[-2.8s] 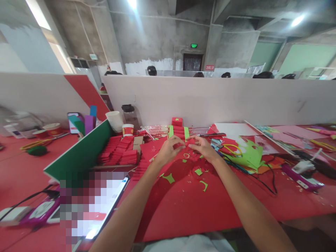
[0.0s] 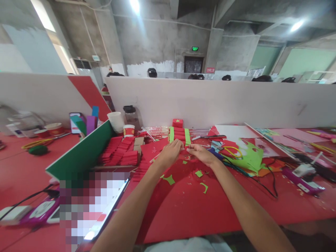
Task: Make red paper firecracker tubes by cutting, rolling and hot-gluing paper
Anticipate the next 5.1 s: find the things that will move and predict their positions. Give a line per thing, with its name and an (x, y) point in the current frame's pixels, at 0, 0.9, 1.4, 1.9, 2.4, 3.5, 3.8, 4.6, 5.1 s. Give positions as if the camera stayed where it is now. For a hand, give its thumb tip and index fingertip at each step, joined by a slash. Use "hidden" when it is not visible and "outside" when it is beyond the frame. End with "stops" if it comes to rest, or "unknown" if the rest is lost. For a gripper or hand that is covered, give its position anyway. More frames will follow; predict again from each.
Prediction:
red paper strip: (184, 149) (185, 151) (183, 151) (184, 151) (183, 151) (179, 163) stops
pink pen: hidden hidden hidden hidden hidden hidden (159, 155) (159, 151) (161, 137)
left hand: (181, 149)/(182, 151) (182, 149)/(183, 151) (180, 147)/(180, 150) (181, 147)/(180, 150) (179, 144)/(178, 147) (155, 145)/(161, 140) (152, 144)/(156, 141) (162, 150)/(156, 154) (161, 138)/(162, 138)
right hand: (185, 151)/(185, 151) (185, 150)/(183, 152) (184, 151)/(184, 154) (186, 150)/(186, 153) (184, 153)/(186, 156) (187, 161)/(184, 159) (190, 151)/(190, 151) (196, 144)/(195, 146) (192, 145)/(192, 146)

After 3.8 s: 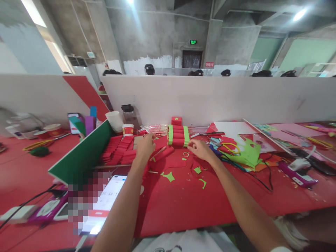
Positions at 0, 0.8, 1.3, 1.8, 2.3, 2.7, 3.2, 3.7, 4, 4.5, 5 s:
pink pen: (158, 153) (158, 150) (159, 136) (184, 143) (192, 141) (189, 143) (188, 151) (189, 156) (188, 160) (187, 160) (186, 153)
left hand: (152, 143)/(155, 139) (162, 149)/(156, 152) (160, 136)/(161, 137) unknown
right hand: (189, 149)/(188, 148) (194, 142)/(193, 143) (191, 143)/(191, 144) (184, 144)/(182, 144) (196, 134)/(201, 139) (189, 140)/(190, 142) (183, 155)/(184, 156) (189, 159)/(188, 160) (191, 162)/(190, 163) (191, 163)/(188, 166) (186, 155)/(181, 154)

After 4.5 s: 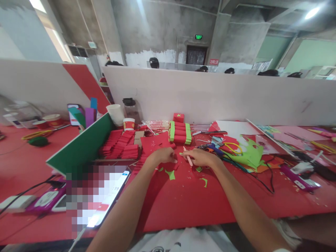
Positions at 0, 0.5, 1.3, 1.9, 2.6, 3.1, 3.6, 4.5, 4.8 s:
pink pen: (188, 157) (187, 150) stops
left hand: (176, 163)/(171, 162) (181, 162)/(174, 161) (181, 162)/(177, 153) stops
right hand: (192, 161)/(189, 163) (187, 152)/(182, 151) (184, 150)/(183, 154) (184, 150)/(183, 154) (184, 152)/(184, 155) (185, 150)/(185, 153) (185, 148)/(185, 153) (184, 151)/(185, 156) (185, 151)/(185, 155)

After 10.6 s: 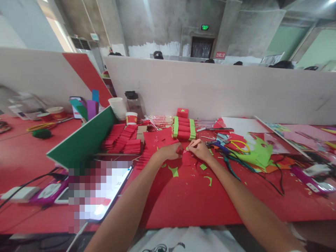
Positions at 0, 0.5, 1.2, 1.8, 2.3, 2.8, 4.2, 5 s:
red paper strip: (186, 159) (186, 159) (186, 159) (186, 159) (186, 159) (186, 159) (187, 151) (186, 144)
pink pen: (194, 143) (195, 143) (200, 138) (196, 137) (190, 143) (190, 143) (197, 134) (197, 134)
red paper tube: (169, 143) (169, 143) (177, 141) (175, 141) hidden hidden hidden hidden
left hand: (180, 157)/(181, 151) (181, 157)/(181, 151) (176, 148)/(179, 144) (176, 146)/(177, 139) (182, 156)/(182, 148) (181, 152)/(182, 146) (183, 146)/(181, 146) (187, 144)/(181, 147)
right hand: (190, 148)/(189, 152) (189, 147)/(188, 152) (193, 139)/(192, 142) (194, 136)/(194, 140) (190, 141)/(192, 146) (190, 141)/(192, 144) (191, 141)/(194, 140) (190, 144)/(196, 141)

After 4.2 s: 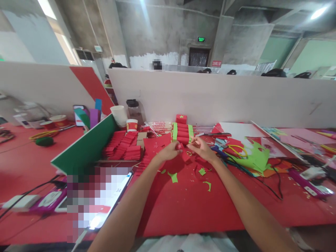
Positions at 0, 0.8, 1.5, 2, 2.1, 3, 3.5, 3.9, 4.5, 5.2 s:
red paper strip: (186, 157) (185, 149) (186, 150) (186, 150) (186, 149) (182, 155) (181, 157) stops
pink pen: (195, 139) (195, 140) (195, 140) (195, 140) (195, 140) (193, 142) (190, 151) stops
left hand: (182, 152)/(180, 151) (186, 149)/(180, 152) (186, 150)/(180, 153) (184, 149)/(180, 152) (184, 149)/(179, 152) (177, 158)/(176, 159) stops
right hand: (190, 147)/(193, 145) (189, 150)/(195, 146) (189, 149)/(195, 147) (190, 148)/(195, 146) (190, 149)/(195, 147) (193, 141)/(189, 143) (185, 152)/(185, 154) (184, 154)/(186, 156) stops

